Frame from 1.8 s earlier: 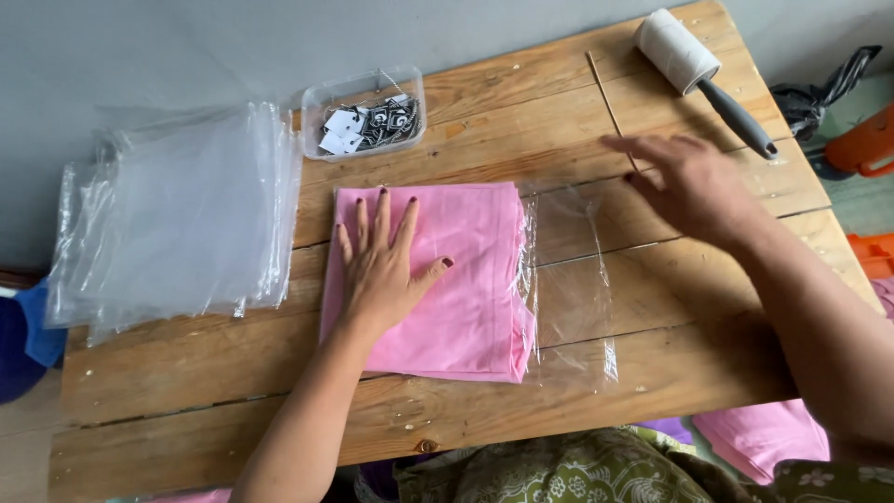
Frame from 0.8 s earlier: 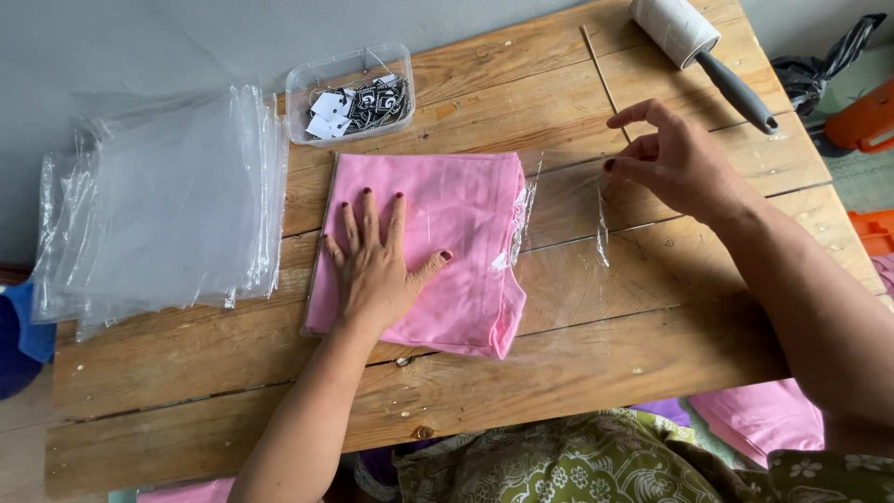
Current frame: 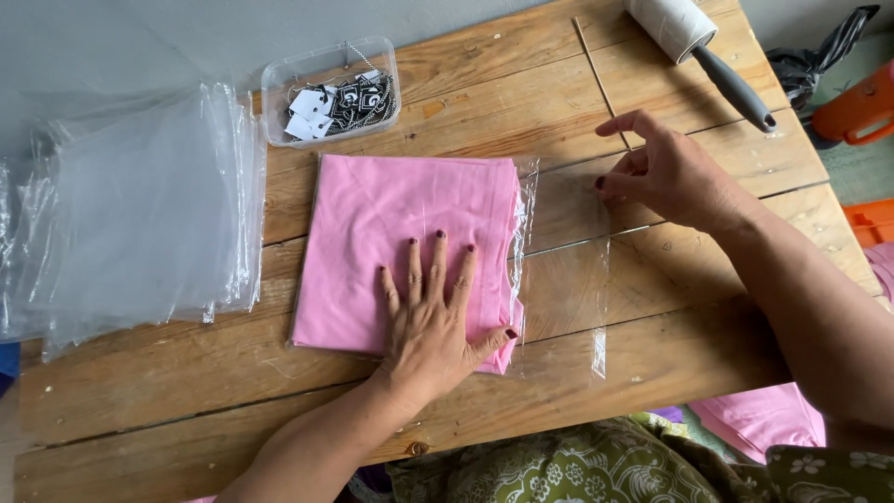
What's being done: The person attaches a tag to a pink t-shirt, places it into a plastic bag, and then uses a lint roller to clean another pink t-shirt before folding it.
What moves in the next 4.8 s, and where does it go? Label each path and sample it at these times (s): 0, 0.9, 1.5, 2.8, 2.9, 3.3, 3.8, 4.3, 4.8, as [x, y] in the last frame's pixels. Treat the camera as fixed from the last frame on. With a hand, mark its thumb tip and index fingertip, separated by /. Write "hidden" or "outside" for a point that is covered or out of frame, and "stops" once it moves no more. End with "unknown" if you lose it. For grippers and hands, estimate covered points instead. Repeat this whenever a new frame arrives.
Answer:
folded pink t-shirt in clear plastic bag: [413, 260] [430, 265] [429, 266] [460, 282] [466, 286] [467, 287] [463, 277] stops
left hand: [513, 330]/[470, 243] [537, 386]/[534, 388] [570, 430]/[535, 405] [523, 454]/[514, 445] [511, 456]/[510, 445] [486, 444]/[494, 438] [453, 405]/[469, 412] [446, 393]/[458, 403] [435, 485]/[412, 440]
right hand: [603, 184]/[603, 139] [634, 218]/[601, 181] [604, 219]/[568, 211] [641, 222]/[634, 223] [644, 220]/[638, 225] [616, 211]/[604, 213] [576, 210]/[574, 212] [562, 205]/[569, 202] [550, 216]/[564, 206]

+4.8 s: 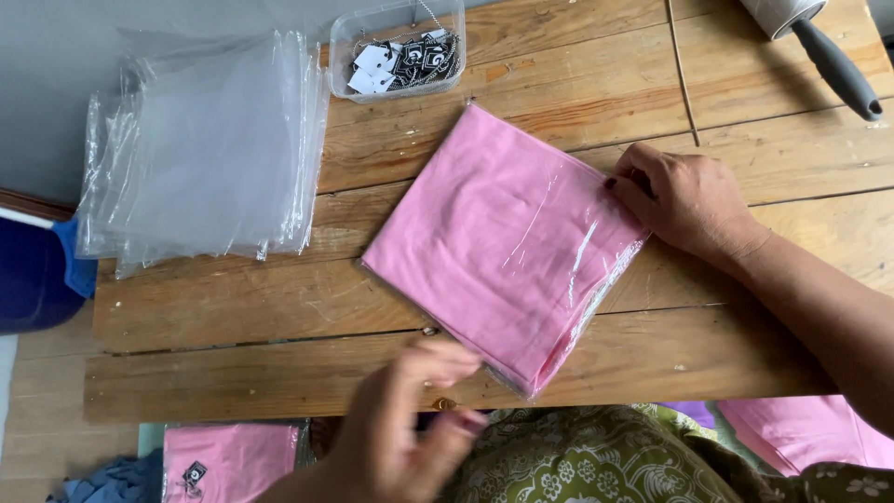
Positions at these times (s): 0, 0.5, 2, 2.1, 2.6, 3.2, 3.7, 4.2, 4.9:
folded pink t-shirt in clear plastic bag: [503, 246] [502, 232] [513, 247] [508, 253] [451, 187] [544, 261] [544, 261] [544, 261] [547, 253]
left hand: [479, 421]/[457, 379] [588, 387]/[616, 299] [402, 273]/[392, 228] [385, 267]/[373, 234] [294, 310]/[273, 316] [530, 347]/[500, 258] [532, 288]/[484, 193] [562, 324]/[506, 222] [469, 302]/[428, 307]
right hand: [613, 188]/[628, 180] [616, 183]/[632, 177] [508, 191]/[485, 177] [471, 159]/[449, 153] [556, 55]/[564, 64] [564, 275]/[549, 216] [496, 233]/[485, 170] [530, 251]/[511, 187] [610, 192]/[613, 154]

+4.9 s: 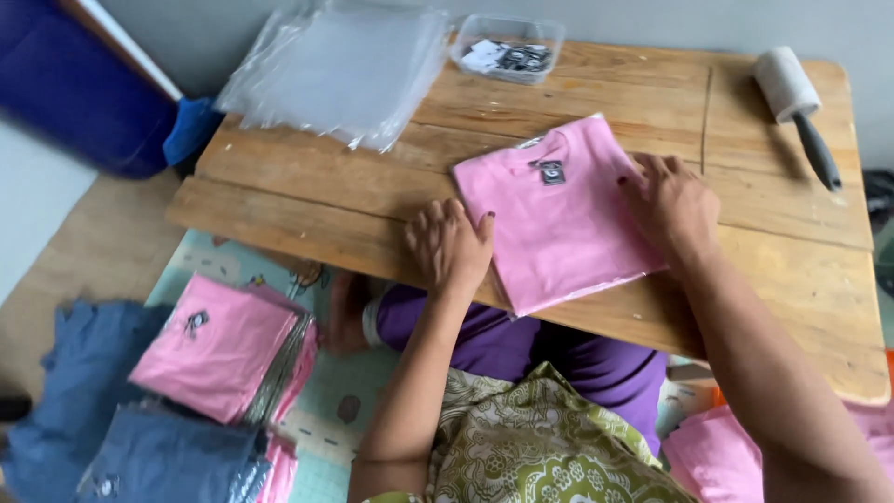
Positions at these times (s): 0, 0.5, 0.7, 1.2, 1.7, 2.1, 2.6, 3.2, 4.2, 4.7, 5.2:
folded pink t-shirt in clear plastic bag: [562, 215] [584, 217] [512, 269] [216, 311] [217, 347] [212, 327] stops
pink t-shirt with chest pocket: [719, 458] [719, 458] [719, 458] [719, 458] [719, 458] [719, 458] [719, 458] [478, 171] [564, 344] [574, 260] [602, 27]
left hand: [493, 218]/[460, 215] [501, 222]/[498, 228] [457, 273]/[445, 283] [149, 385]/[138, 381] [176, 394]/[173, 388] [283, 316]/[275, 302] [336, 388]/[333, 377] [388, 300]/[372, 282] [350, 387]/[366, 377] unknown
right hand: [623, 184]/[635, 161] [648, 180]/[657, 206] unknown

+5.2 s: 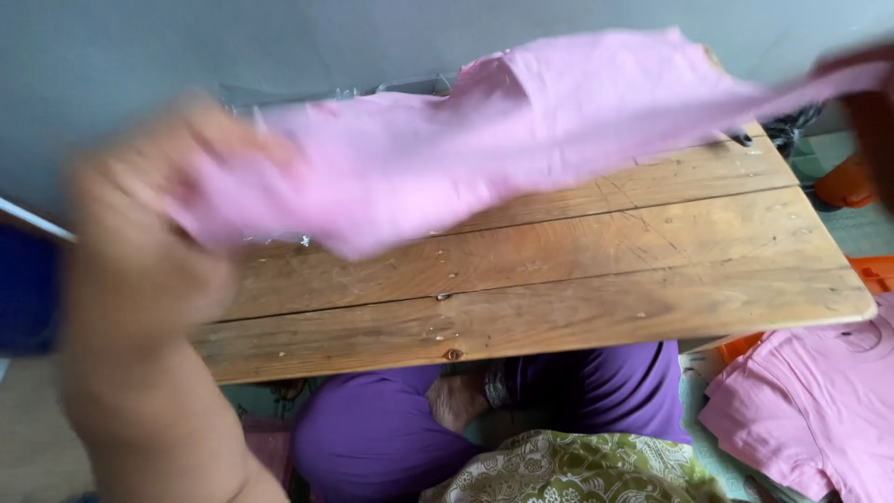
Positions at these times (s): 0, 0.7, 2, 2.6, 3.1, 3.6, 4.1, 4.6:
pink t-shirt with chest pocket: [482, 147] [512, 227] stops
lint roller with gray handle: outside outside [733, 225] [756, 232] [615, 178] [502, 165] [450, 179] [411, 145]
left hand: [269, 169]/[276, 168] [436, 215]/[424, 175] [434, 286]/[432, 204] [438, 283]/[433, 205] [443, 281]/[430, 198] [501, 348]/[525, 279] [512, 368]/[531, 297] [516, 370]/[534, 305]

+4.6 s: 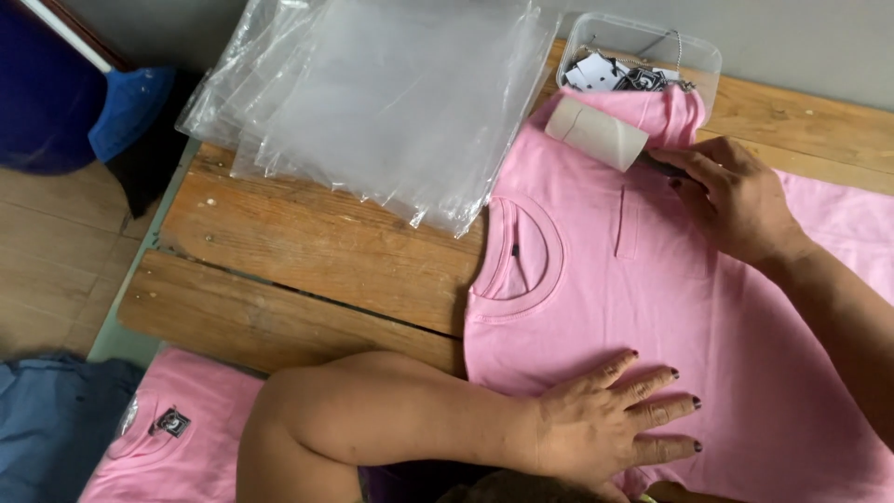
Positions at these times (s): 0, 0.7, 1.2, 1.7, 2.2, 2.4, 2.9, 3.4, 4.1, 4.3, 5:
lint roller with gray handle: [603, 138] [569, 186] [673, 258] [579, 346] [521, 373] outside [864, 209] [808, 280] [873, 325] outside outside
left hand: outside/[693, 443] outside/[691, 442] [572, 185]/[575, 213] [577, 208]/[595, 181] [594, 255]/[609, 223] [599, 262]/[604, 243] [568, 322]/[581, 225] [581, 340]/[584, 235] [558, 339]/[578, 228] [566, 345]/[584, 231] [574, 385]/[616, 270]
right hand: [669, 199]/[657, 162] [647, 215]/[625, 191] [747, 309]/[736, 276] [676, 388]/[652, 356] [617, 401]/[585, 373] outside/[623, 491] [850, 279]/[843, 237] [825, 331]/[806, 290] [883, 386]/[860, 344] outside outside

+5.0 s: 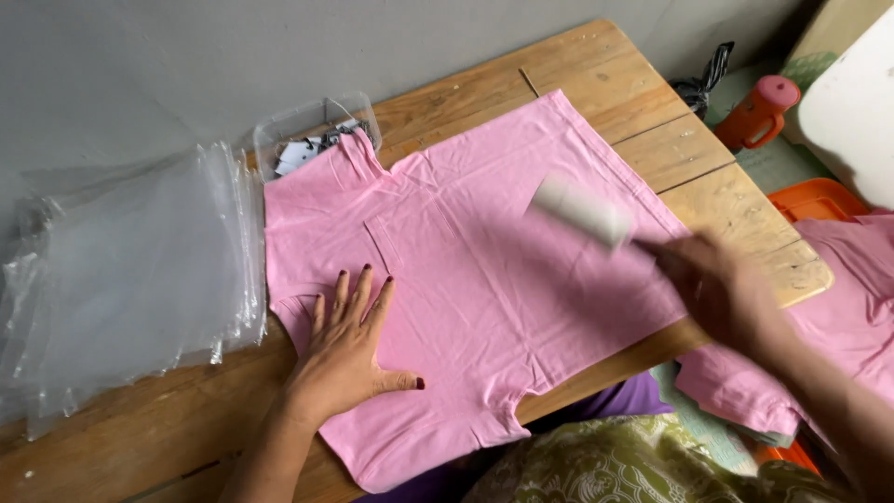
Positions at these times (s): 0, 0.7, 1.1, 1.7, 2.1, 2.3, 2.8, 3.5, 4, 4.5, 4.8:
pink t-shirt with chest pocket: [468, 286] [468, 286] [468, 286] [468, 286] [468, 286] [468, 286] [451, 244] [396, 284] [414, 283] stops
lint roller with gray handle: [590, 217] [579, 339] [718, 270] [659, 259] [542, 375] [558, 403] [465, 378] [483, 485] [533, 470] [397, 369] [330, 264]
left hand: [425, 383]/[390, 278] [428, 396]/[401, 283] [428, 395]/[404, 285] [442, 305]/[429, 253] [421, 274]/[410, 231] [432, 257]/[421, 213] [379, 276]/[375, 274] [303, 286]/[334, 263] [371, 296]/[370, 280] [534, 482]/[528, 368] [502, 428]/[503, 373]
right hand: [663, 263]/[641, 244] [665, 390]/[649, 349] [768, 354]/[766, 317] [699, 323]/[684, 295] [623, 342]/[585, 339] [625, 366]/[590, 359] [553, 358]/[511, 347] [548, 390]/[498, 415] [599, 408]/[560, 413] [459, 327]/[424, 327] [402, 253]/[368, 247]

